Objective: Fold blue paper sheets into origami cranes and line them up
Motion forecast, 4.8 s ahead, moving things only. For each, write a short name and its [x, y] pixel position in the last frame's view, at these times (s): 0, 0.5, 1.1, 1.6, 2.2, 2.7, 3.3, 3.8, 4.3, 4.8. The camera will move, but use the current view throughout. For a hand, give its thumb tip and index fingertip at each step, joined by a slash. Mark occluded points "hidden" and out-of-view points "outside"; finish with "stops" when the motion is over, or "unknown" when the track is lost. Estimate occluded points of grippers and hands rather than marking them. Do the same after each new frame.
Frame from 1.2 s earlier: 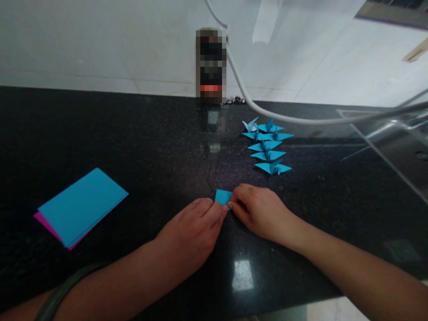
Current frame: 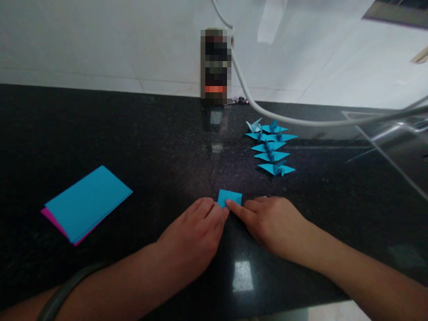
partly folded blue origami paper: [229, 199] [237, 197] [233, 199] [229, 202] [229, 204] [231, 207] [231, 205] [233, 206] [232, 208] [231, 210]
left hand: [215, 230]/[226, 214] [218, 227]/[227, 213] [215, 226]/[228, 211] [208, 216]/[221, 207] [220, 218]/[217, 210] [220, 217]/[222, 206] stops
right hand: [244, 219]/[227, 204] [260, 224]/[237, 203] [264, 228]/[237, 205] [242, 210]/[239, 202] [235, 205]/[242, 205] [237, 202]/[232, 199] [238, 204]/[244, 203] [238, 201]/[228, 195] [236, 205]/[231, 204] [238, 210]/[231, 216]

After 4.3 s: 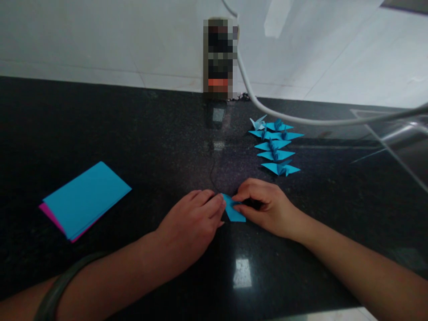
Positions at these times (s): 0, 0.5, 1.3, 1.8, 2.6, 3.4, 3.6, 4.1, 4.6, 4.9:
left hand: [222, 220]/[225, 210] [221, 219]/[223, 209] [221, 220]/[221, 208] [221, 219]/[221, 202] [221, 220]/[222, 200] [224, 219]/[225, 199] [224, 220]/[225, 198] [224, 216]/[229, 195] stops
right hand: [238, 206]/[232, 205] [240, 211]/[232, 217] [241, 213]/[232, 217] [241, 213]/[233, 215] [240, 213]/[233, 214] [241, 213]/[231, 212] [240, 215]/[232, 211] [240, 215]/[231, 211] [255, 229]/[242, 223] [236, 233]/[228, 212]

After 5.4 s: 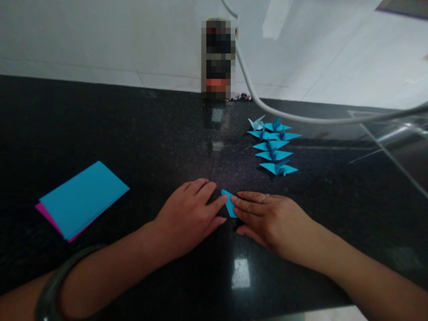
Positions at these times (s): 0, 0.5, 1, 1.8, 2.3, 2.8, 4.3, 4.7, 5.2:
partly folded blue origami paper: [230, 204] [231, 200] [230, 202] [225, 201] [225, 195] [235, 191] [229, 209] [227, 212] [225, 207]
left hand: [223, 217]/[225, 198] [223, 216]/[224, 189] [223, 210]/[226, 190] [222, 212]/[224, 192] [226, 207]/[217, 200] [237, 187]/[232, 183] [228, 202]/[227, 209] [233, 206]/[229, 211] [233, 208]/[227, 209]
right hand: [238, 229]/[230, 211] [241, 215]/[235, 208] [236, 203]/[234, 199] [237, 201]/[224, 192] [233, 199]/[234, 196] [235, 189]/[240, 186] [231, 199]/[233, 204] [231, 200]/[234, 208] [231, 198]/[237, 205]

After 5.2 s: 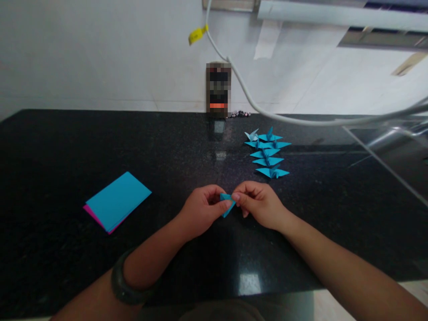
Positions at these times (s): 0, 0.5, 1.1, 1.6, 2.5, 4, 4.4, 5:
partly folded blue origami paper: [227, 203] [227, 197] [227, 192] [228, 191] [229, 186] [230, 188] [229, 185] [226, 181]
left hand: [233, 203]/[229, 205] [231, 200]/[227, 200] [232, 195]/[227, 194] [229, 193]/[228, 198] [235, 204]/[236, 186] [240, 208]/[232, 182] [227, 186]/[232, 185] [221, 183]/[230, 177]
right hand: [231, 195]/[237, 202] [232, 192]/[234, 192] [229, 196]/[234, 190] [232, 201]/[235, 196] [237, 194]/[240, 200] [239, 188]/[231, 180] [241, 188]/[234, 178] [239, 191]/[229, 178]

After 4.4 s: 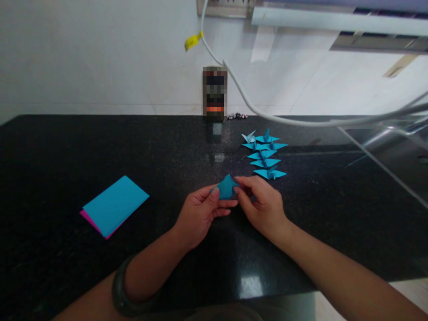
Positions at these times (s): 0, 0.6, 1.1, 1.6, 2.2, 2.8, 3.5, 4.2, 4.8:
partly folded blue origami paper: [227, 187] [223, 183] [229, 188] [228, 189] [228, 188] [229, 191] [223, 196] [226, 197] [222, 200]
left hand: [224, 189]/[229, 188] [218, 186]/[227, 180] [229, 196]/[232, 184] [232, 198]/[234, 185] [227, 196]/[228, 184] [229, 202]/[229, 184] [222, 189]/[226, 185] [220, 200]/[226, 185] [221, 191]/[226, 195]
right hand: [239, 190]/[231, 181] [236, 193]/[227, 181] [230, 193]/[231, 197] [231, 188]/[232, 194] [233, 187]/[234, 196] [234, 192]/[238, 197] [227, 206]/[233, 215] [225, 202]/[225, 207] [223, 204]/[226, 207]

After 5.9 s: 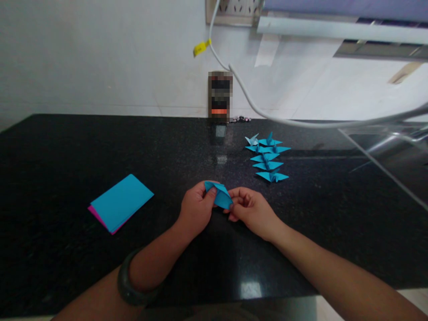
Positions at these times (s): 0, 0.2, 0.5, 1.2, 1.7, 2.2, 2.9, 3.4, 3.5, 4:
partly folded blue origami paper: [220, 195] [225, 201] [227, 205] [231, 200] [235, 203] [233, 204] stops
left hand: [216, 187]/[219, 187] [223, 193]/[226, 194] [227, 200]/[225, 195] [222, 184]/[230, 195] [230, 191]/[236, 201] [233, 196]/[234, 193] [232, 198]/[235, 202] [232, 198]/[235, 204] stops
right hand: [229, 207]/[225, 199] [231, 196]/[235, 185] [233, 200]/[233, 200] [236, 192]/[235, 195] [234, 197]/[233, 192] [235, 192]/[232, 193] [236, 189]/[235, 198] [237, 189]/[233, 187] stops

